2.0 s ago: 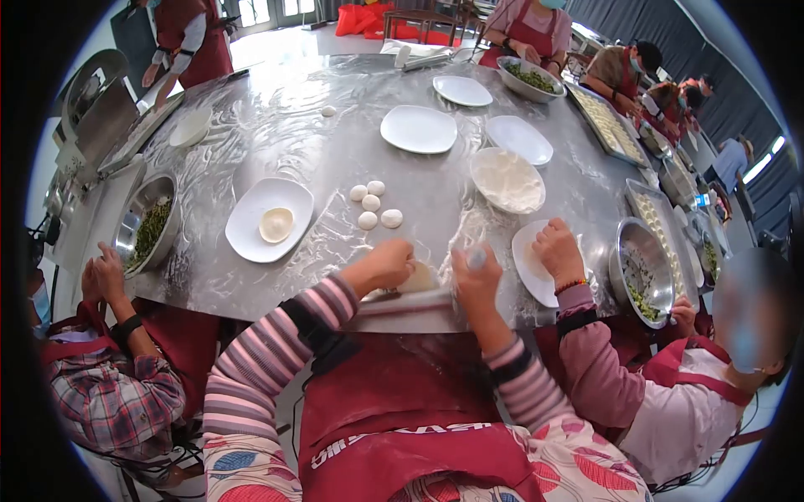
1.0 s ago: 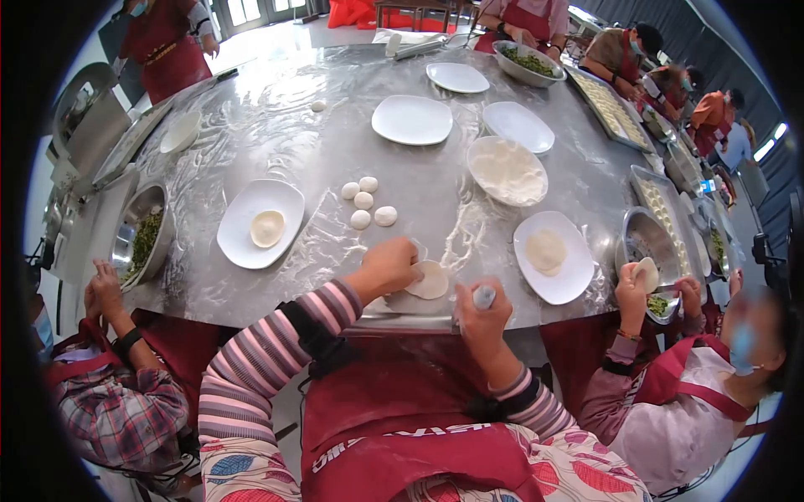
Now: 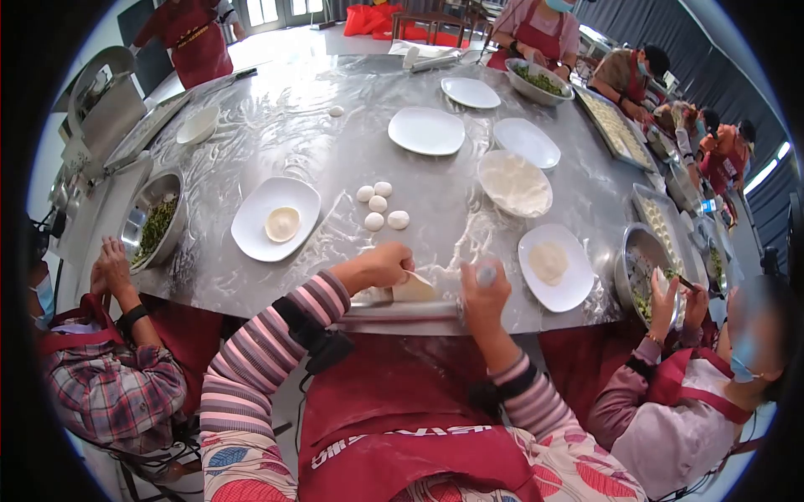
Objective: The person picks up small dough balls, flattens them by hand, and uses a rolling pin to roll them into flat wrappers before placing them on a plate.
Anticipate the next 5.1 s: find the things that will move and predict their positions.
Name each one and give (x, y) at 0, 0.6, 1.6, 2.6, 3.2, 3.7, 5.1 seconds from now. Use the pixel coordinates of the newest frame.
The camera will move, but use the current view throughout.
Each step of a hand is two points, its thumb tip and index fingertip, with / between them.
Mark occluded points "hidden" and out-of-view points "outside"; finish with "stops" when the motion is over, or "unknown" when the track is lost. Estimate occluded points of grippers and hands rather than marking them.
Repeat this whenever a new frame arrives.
metal rolling pin with handle: (402, 312) (388, 321) (406, 292) (406, 296) (404, 300) (411, 291) (386, 312)
flat dough wrapper: (413, 287) (336, 235) (278, 203) stops
small white dough piece: (398, 220) (398, 220) (418, 273) (421, 276) (425, 276) (432, 268) (347, 249)
left hand: (409, 270)/(407, 270) (333, 227)/(330, 222) (417, 272)/(410, 270) (413, 269)/(409, 265) (412, 274)/(406, 274) (421, 263)/(417, 261) (346, 240)/(344, 236)
right hand: (463, 264)/(475, 269) (466, 282)/(477, 289) (454, 233)/(466, 239) (455, 240)/(468, 243) (459, 246)/(470, 250) (455, 235)/(467, 240) (466, 268)/(474, 275)

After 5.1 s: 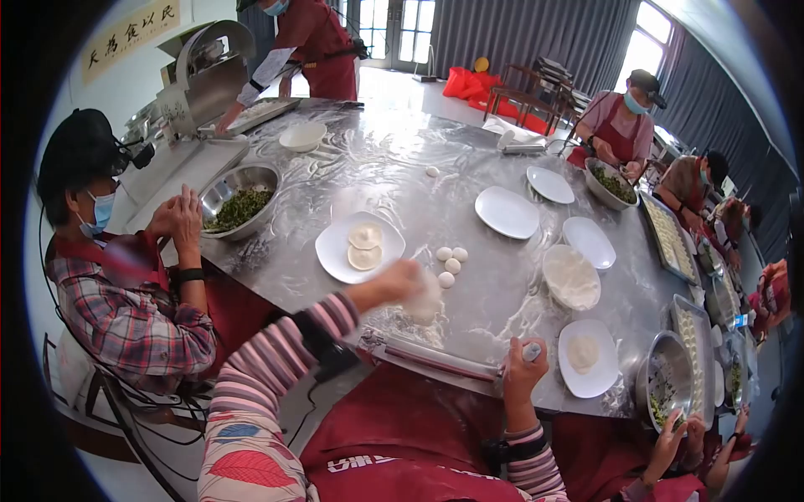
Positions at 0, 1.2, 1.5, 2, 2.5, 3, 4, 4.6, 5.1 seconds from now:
metal rolling pin with handle: (437, 359) (464, 351) (456, 360) (458, 350) (454, 371) (450, 364) (454, 361) (463, 341) (462, 341)
small white dough piece: (423, 296) (370, 242) (370, 242) (370, 242) (370, 242) (370, 242) hidden hidden hidden
small white dough piece: (446, 280) (477, 336) (469, 344) (475, 338) (488, 342) (467, 347) (476, 345) (485, 327) (475, 328)
left hand: (423, 289)/(420, 284) (470, 332)/(468, 330) (467, 329)/(463, 326) (468, 331)/(466, 327) (495, 331)/(495, 326) (459, 335)/(453, 334) (467, 343)/(462, 342) (482, 328)/(476, 324) (474, 326)/(467, 323)
right hand: (516, 340)/(521, 348) (515, 314)/(525, 320) (517, 323)/(526, 328) (513, 312)/(523, 315) (511, 354)/(519, 361) (513, 344)/(521, 349) (515, 333)/(525, 334) (511, 299)/(522, 302) (514, 294)/(526, 297)

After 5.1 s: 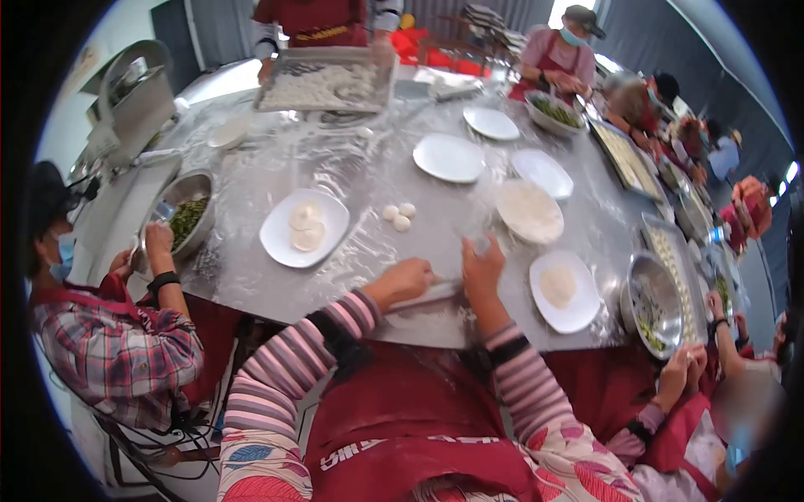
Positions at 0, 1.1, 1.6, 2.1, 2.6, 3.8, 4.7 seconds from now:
metal rolling pin with handle: (423, 296) (438, 326) (436, 332) (438, 326) (430, 309) (434, 304) (426, 317)
small white dough piece: (436, 280) (308, 223) stops
small white dough piece: (402, 223) hidden (416, 282) (434, 304) hidden hidden (444, 297)
left hand: (433, 278)/(426, 278) (414, 253)/(422, 235) (421, 282)/(417, 276) (434, 301)/(431, 297) (439, 288)/(436, 286) (442, 286)/(439, 285) (434, 296)/(431, 291)
right hand: (467, 236)/(480, 237) (488, 289)/(499, 294) (485, 293)/(496, 294) (484, 280)/(496, 281) (473, 256)/(487, 252) (474, 249)/(486, 251) (478, 272)/(489, 277)

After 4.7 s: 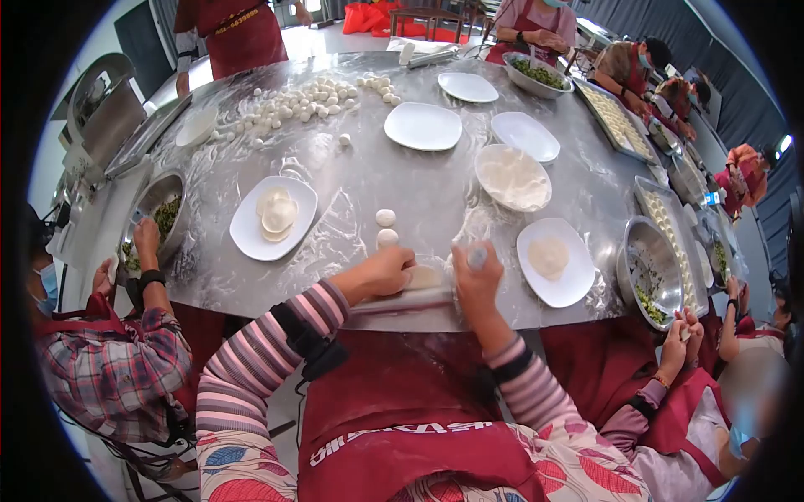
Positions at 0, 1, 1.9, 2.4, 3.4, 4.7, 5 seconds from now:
metal rolling pin with handle: (402, 302) (382, 316) (390, 298) (410, 293) (414, 309) (404, 291) (407, 291)
small white dough piece: (423, 276) (357, 251) (276, 213) stops
small white dough piece: (387, 237) (387, 237) (404, 270) (405, 273) (408, 278) (420, 268) (418, 267)
left hand: (411, 277)/(408, 271) (351, 257)/(346, 250) (403, 273)/(396, 269) (422, 271)/(419, 265) (406, 271)/(402, 270) (416, 265)/(410, 266) (407, 269)/(401, 268)
right hand: (456, 249)/(469, 253) (454, 273)/(465, 279) (445, 243)/(457, 246) (450, 228)/(465, 222) (459, 258)/(476, 254) (447, 233)/(464, 228) (448, 233)/(466, 226)

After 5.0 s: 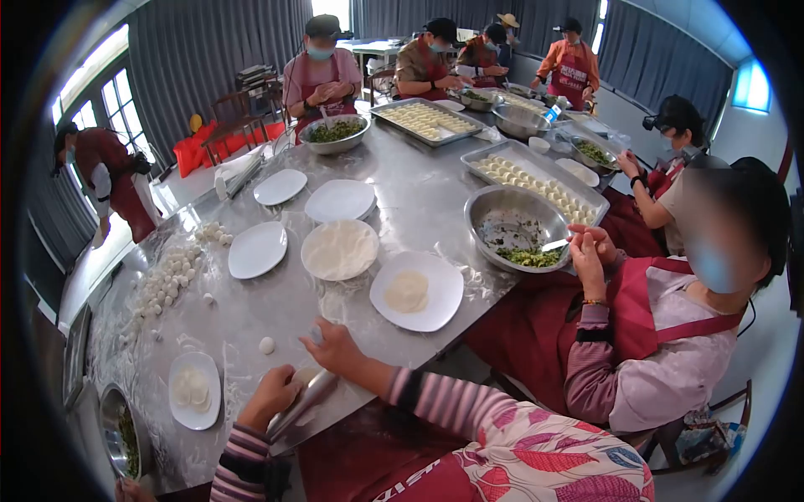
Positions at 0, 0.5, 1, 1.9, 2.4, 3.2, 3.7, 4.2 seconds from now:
metal rolling pin with handle: (303, 402) (298, 402) (301, 418) (301, 431) (313, 423) (296, 401) (302, 413) (301, 423)
small white dough piece: (305, 375) (301, 384) (298, 392) (192, 394) stops
small white dough piece: (266, 345) (266, 345) (266, 345) (266, 345) (280, 356) (307, 377) (302, 393) (304, 392)
left hand: (298, 382)/(295, 383) (296, 379)/(295, 379) (283, 382)/(286, 381) (180, 377)/(176, 377) (300, 357)/(292, 353) (305, 381)/(303, 379) (299, 387)/(296, 384) (295, 387)/(292, 384)
right hand: (302, 339)/(312, 325) (300, 334)/(310, 324) (320, 359)/(331, 357) (332, 368)/(342, 369) (335, 378)/(346, 377) (295, 339)/(306, 337) (312, 348)/(322, 345) (312, 355)/(323, 350)

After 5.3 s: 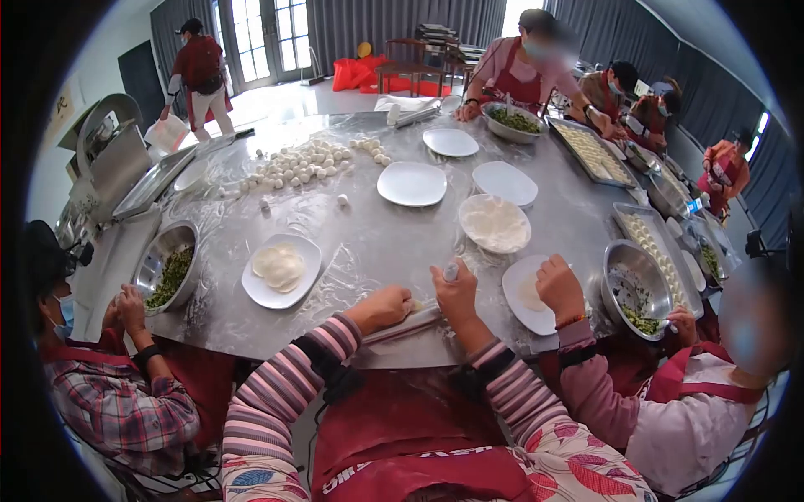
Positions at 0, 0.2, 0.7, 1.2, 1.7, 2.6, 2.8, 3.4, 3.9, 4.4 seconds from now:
metal rolling pin with handle: (404, 326) (404, 353) (404, 346) (401, 348) (402, 352) (382, 334) (344, 325) stops
small white dough piece: (416, 305) (408, 321) (408, 318) (406, 315) (408, 313) (282, 286) stops
left hand: (410, 308)/(406, 306) (402, 315)/(402, 314) (403, 312)/(402, 313) (401, 306)/(403, 305) (403, 299)/(401, 300) (279, 300)/(276, 301) (305, 254)/(320, 257) (255, 355)/(249, 345) (308, 405)/(309, 404) (306, 414)/(307, 416)
right hand: (435, 269)/(447, 274) (447, 309)/(458, 312) (447, 300)/(458, 301) (449, 306)/(461, 311) (452, 311)/(465, 316) (447, 280)/(463, 267) (438, 264)/(455, 222) (510, 320)/(501, 301) (642, 287)/(635, 276) (648, 288)/(638, 278)

